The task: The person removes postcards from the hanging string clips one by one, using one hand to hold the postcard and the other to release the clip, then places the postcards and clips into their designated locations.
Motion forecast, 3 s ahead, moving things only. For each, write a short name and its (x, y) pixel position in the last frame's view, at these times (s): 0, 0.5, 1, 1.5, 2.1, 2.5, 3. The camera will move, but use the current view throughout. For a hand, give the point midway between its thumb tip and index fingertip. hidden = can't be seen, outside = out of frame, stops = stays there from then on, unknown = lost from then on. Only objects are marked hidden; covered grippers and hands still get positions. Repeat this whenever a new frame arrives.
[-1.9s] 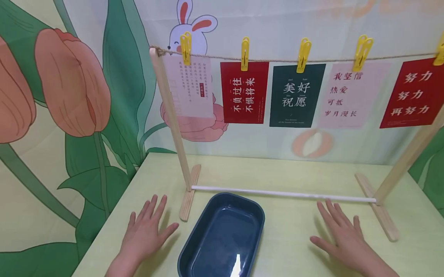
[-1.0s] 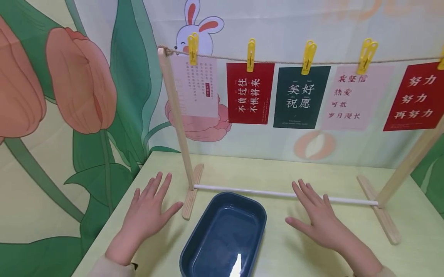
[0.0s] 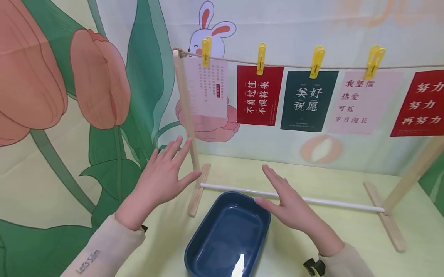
left hand: (193, 155) (200, 139) (209, 114) (214, 82) (212, 59) (212, 54) (219, 50)
right hand: (250, 178) (235, 168) (225, 152) (219, 142) (217, 132) (217, 126) (214, 119)

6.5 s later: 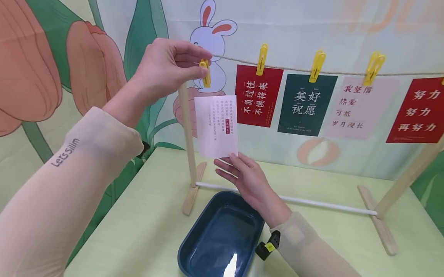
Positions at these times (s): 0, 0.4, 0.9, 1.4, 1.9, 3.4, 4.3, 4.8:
pale pink postcard with small text: (216, 127) (225, 145) (241, 164) (265, 171) (287, 186) (297, 227) (299, 236) (298, 239)
yellow clothespin: (205, 74) (206, 93) (213, 125) (225, 155) (229, 190) (229, 223) hidden hidden
left hand: (205, 72) (207, 92) (213, 122) (224, 150) (230, 181) (223, 214) (223, 205) (222, 207)
right hand: (222, 151) (228, 166) (244, 183) (263, 193) (281, 205) (291, 239) (291, 251) (292, 258)

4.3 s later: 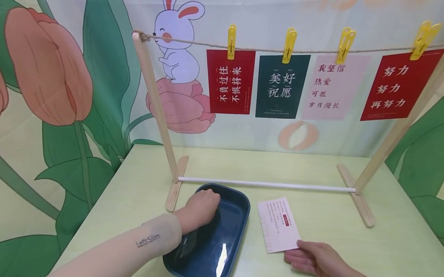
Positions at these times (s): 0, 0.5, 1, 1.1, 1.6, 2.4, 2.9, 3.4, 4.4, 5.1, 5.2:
pale pink postcard with small text: (279, 225) (277, 227) (289, 228) (289, 228) (294, 231) (289, 250) stops
left hand: (209, 198) (209, 200) (210, 202) (210, 202) (210, 201) (210, 193) (212, 166) (220, 135) (225, 71) (227, 42) (226, 42)
right hand: (279, 234) (280, 241) (290, 242) (291, 242) (295, 242) (286, 229) (274, 204) (263, 179) (229, 135) (225, 121) (225, 119)

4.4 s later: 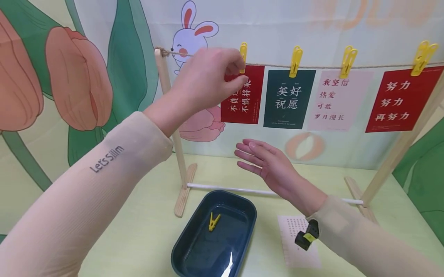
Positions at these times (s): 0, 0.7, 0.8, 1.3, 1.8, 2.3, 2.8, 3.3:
red postcard with white characters: (242, 95) (242, 95) (242, 95) (242, 95) (242, 94) (242, 96) (243, 97) (240, 105)
yellow clothespin: (243, 57) (243, 57) (243, 57) (243, 57) (243, 56) (244, 56) (242, 50) (241, 43)
left hand: (236, 83) (238, 58) (237, 58) (237, 55) (238, 57) (240, 59) (238, 54) (237, 48)
right hand: (238, 142) (234, 129) (234, 127) (236, 116) (238, 114) (237, 116) (238, 119) (238, 125)

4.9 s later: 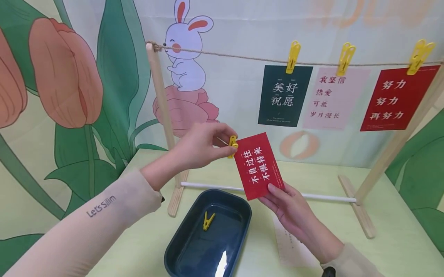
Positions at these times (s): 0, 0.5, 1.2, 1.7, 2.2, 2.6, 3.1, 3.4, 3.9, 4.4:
red postcard with white characters: (258, 166) (270, 184) (290, 208) (295, 221) (299, 229) (298, 232) (299, 238) (298, 239) (295, 239) (291, 242)
yellow clothespin: (232, 146) (227, 177) (218, 216) (220, 225) stops
left hand: (230, 146) (225, 173) (219, 204) (219, 212) (218, 215) (220, 213) (219, 211) (219, 211) (219, 208) (217, 204)
right hand: (257, 175) (270, 188) (287, 208) (293, 215) (296, 220) (299, 222) (299, 235) stops

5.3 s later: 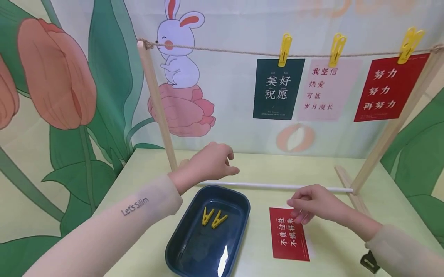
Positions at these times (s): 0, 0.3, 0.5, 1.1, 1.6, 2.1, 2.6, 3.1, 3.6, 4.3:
dark green postcard: (277, 89) (277, 89) (277, 89) (277, 89) (277, 89) (277, 89) (278, 91) (277, 92) (278, 93) (277, 103)
left hand: (229, 163) (235, 146) (240, 133) (257, 85) (269, 57) (274, 51) (278, 54) stops
right hand: (277, 199) (268, 187) (264, 176) (256, 136) (257, 124) (257, 117) (263, 116) (264, 117) (266, 119) (264, 128)

